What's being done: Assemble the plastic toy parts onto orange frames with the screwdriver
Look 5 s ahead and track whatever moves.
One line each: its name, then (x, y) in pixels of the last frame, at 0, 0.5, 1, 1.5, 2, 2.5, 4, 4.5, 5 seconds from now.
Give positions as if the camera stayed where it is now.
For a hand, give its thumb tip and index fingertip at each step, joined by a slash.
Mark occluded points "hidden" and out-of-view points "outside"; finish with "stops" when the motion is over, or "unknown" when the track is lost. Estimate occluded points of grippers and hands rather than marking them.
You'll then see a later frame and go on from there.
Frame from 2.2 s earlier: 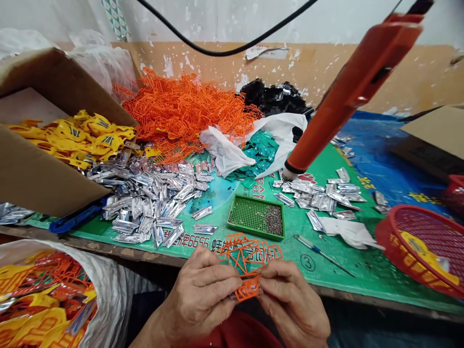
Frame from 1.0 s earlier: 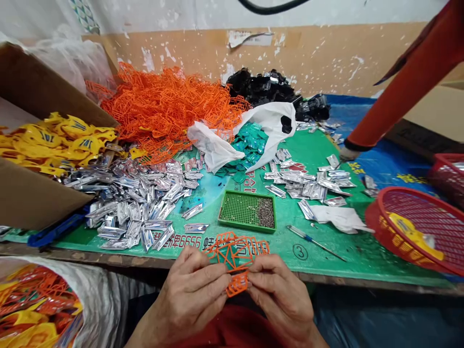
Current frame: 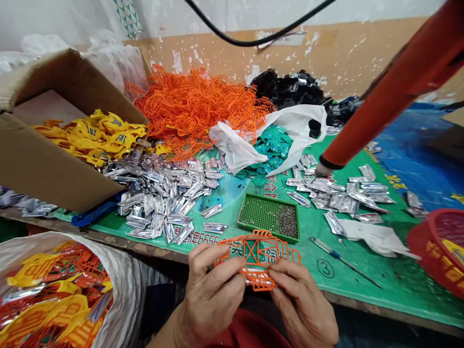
orange plastic toy frame with teal piece: (257, 256) (250, 251) (252, 252) (250, 253) (254, 256) (254, 261) (220, 275) (215, 266) (220, 270)
orange electric screwdriver: (395, 87) (395, 87) (395, 87) (395, 87) (395, 87) hidden hidden (385, 100) (327, 153)
silver plastic trim piece: (252, 272) (247, 272) (249, 274) (251, 275) (253, 277) hidden (224, 259) (218, 250) (225, 249)
left hand: (237, 273)/(249, 281) (237, 272)/(247, 281) (239, 274)/(249, 283) (239, 277)/(253, 272) (242, 275)/(254, 278) (250, 284)/(251, 288) (231, 262)/(237, 280) (226, 252)/(231, 267) (233, 251)/(242, 245)
right hand: (277, 284)/(267, 276) (271, 278)/(261, 268) (272, 277)/(263, 270) (261, 279)/(258, 275) (262, 277)/(261, 275) (263, 283)/(260, 280) unknown

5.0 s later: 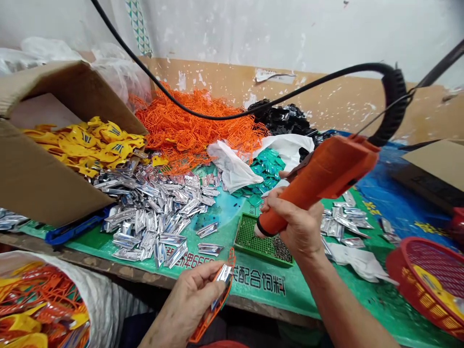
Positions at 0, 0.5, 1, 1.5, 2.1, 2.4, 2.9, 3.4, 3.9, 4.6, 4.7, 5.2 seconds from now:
orange plastic toy frame with teal piece: (218, 300) (225, 285) (225, 284) (222, 286) (223, 288) (225, 288) (229, 288) (225, 292) (221, 292) (223, 284) stops
orange electric screwdriver: (317, 181) (320, 193) (311, 193) (306, 193) (344, 192) (342, 194) (338, 188) (339, 198) (342, 208) (320, 194) (317, 195) (305, 195)
silver plastic trim piece: (223, 276) (227, 272) (227, 270) (226, 269) (228, 270) (230, 274) (233, 276) (230, 274) (226, 272) (223, 264) stops
left hand: (232, 278)/(241, 270) (234, 272)/(233, 286) (235, 270)/(236, 281) (234, 273)/(238, 273) (239, 276)/(247, 272) (242, 277)/(250, 277) (241, 278)/(248, 285) (241, 275)/(247, 282) (237, 280)/(245, 269) (230, 265)/(236, 257) (229, 265)/(235, 257) (233, 264)/(237, 261)
right hand: (269, 197)/(274, 192) (258, 207)/(269, 190) (256, 208)/(264, 208) (257, 208)/(267, 201) (275, 220)/(287, 176) (264, 228)/(280, 187) (256, 227)/(264, 222) (256, 230)/(272, 218) (253, 241)/(274, 200) (265, 206)/(272, 209) (263, 205)/(270, 210) (257, 206)/(264, 203)

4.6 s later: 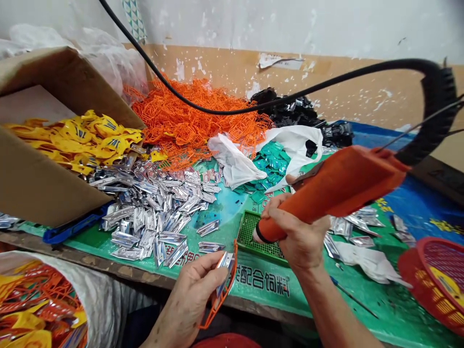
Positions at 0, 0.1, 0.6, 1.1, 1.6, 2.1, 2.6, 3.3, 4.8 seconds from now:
orange electric screwdriver: (330, 191) (326, 192) (312, 192) (304, 192) (370, 191) (348, 242) (344, 230) (345, 236) hidden
silver plastic trim piece: (224, 265) (225, 264) (226, 264) (222, 273) (220, 276) (224, 270) (226, 268) (227, 268) (207, 282)
left hand: (231, 267)/(238, 258) (230, 267)/(237, 258) (234, 267)/(238, 262) (233, 264)/(228, 273) (230, 270)/(218, 269) (232, 263)/(231, 264) (233, 260)/(232, 266) (233, 263)/(228, 267) (208, 256)/(221, 249)
right hand: (269, 206)/(277, 209) (266, 205)/(274, 211) (260, 206)/(268, 202) (254, 208)/(260, 207) (300, 206)/(313, 175) (282, 254)/(295, 207) (267, 246)/(283, 193) (244, 259)/(270, 199) unknown

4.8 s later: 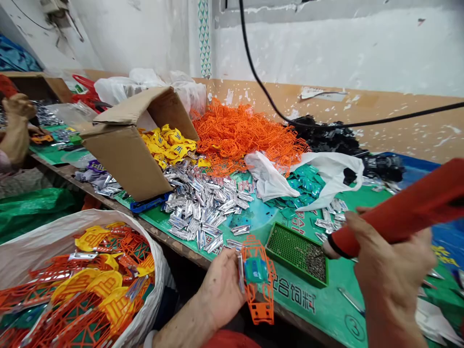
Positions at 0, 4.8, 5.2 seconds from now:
orange plastic toy frame with teal piece: (257, 278) (66, 282) (99, 304)
bunch of silver plastic trim pieces: hidden (52, 181) (139, 202)
left hand: (243, 249)/(255, 247) (39, 260)/(68, 251) (91, 271)/(104, 261)

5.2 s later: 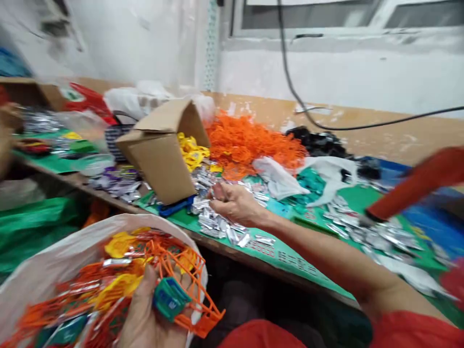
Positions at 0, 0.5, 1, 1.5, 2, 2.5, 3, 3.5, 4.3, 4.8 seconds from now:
orange plastic toy frame with teal piece: (180, 292) (284, 272) (294, 265) (291, 265) (295, 263) (296, 251) (295, 249) (307, 249) (317, 252) (323, 258)
bunch of silver plastic trim pieces: (212, 196) (322, 271) (323, 265) (318, 262) (343, 262) (383, 262) stops
silver plastic trim piece: hidden hidden hidden hidden (329, 258) (303, 240) (310, 248) (313, 258) (319, 269) (324, 275)
left hand: (166, 263)/(173, 254) (266, 242)/(272, 243) (280, 239)/(287, 235) (278, 238)/(282, 234) (282, 237)/(286, 236) (287, 233)/(283, 230) (285, 240)/(271, 227) (315, 256)/(321, 260) (316, 271)/(325, 270) (326, 276)/(333, 272)
right hand: (213, 203)/(214, 207) (322, 272)/(315, 270) (324, 279)/(318, 260) (316, 272)/(317, 272) (332, 262)/(334, 268) (316, 260)/(307, 242) (318, 255)/(315, 257) (320, 263)/(322, 255) (331, 272)/(329, 267) (336, 279)/(336, 274)

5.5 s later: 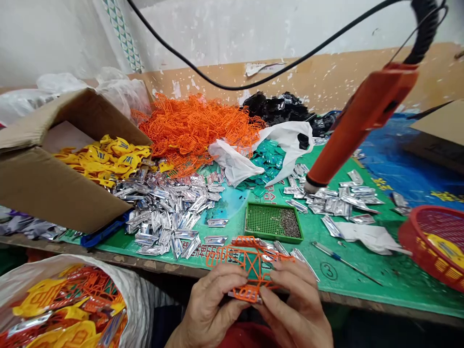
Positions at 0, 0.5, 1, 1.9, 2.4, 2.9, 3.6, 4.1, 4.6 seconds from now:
orange plastic toy frame with teal piece: (252, 267) (246, 268) (255, 269) (249, 269) (244, 285) (237, 265) (236, 264) (234, 258) (236, 251)
orange electric screwdriver: (359, 121) (359, 121) (359, 121) (359, 121) (359, 121) (359, 121) (293, 147) (297, 160) (292, 165)
silver plastic trim piece: (245, 298) (244, 296) (251, 297) (249, 292) (249, 289) (233, 259) (232, 259) (230, 254) (232, 249)
left hand: (247, 302)/(252, 286) (244, 296)/(253, 290) (239, 293)/(249, 290) (234, 293)/(251, 288) (250, 294)/(263, 316) (234, 262)/(245, 276) (235, 260)/(247, 262) (231, 255)/(241, 246) (231, 250)/(241, 245)
right hand: (265, 289)/(260, 295) (263, 290)/(257, 288) (270, 293)/(263, 288) (262, 291)/(256, 291) (247, 289)/(251, 294) (413, 142)/outside (259, 171)/(266, 162) (261, 184)/(266, 182) (256, 192)/(260, 185)

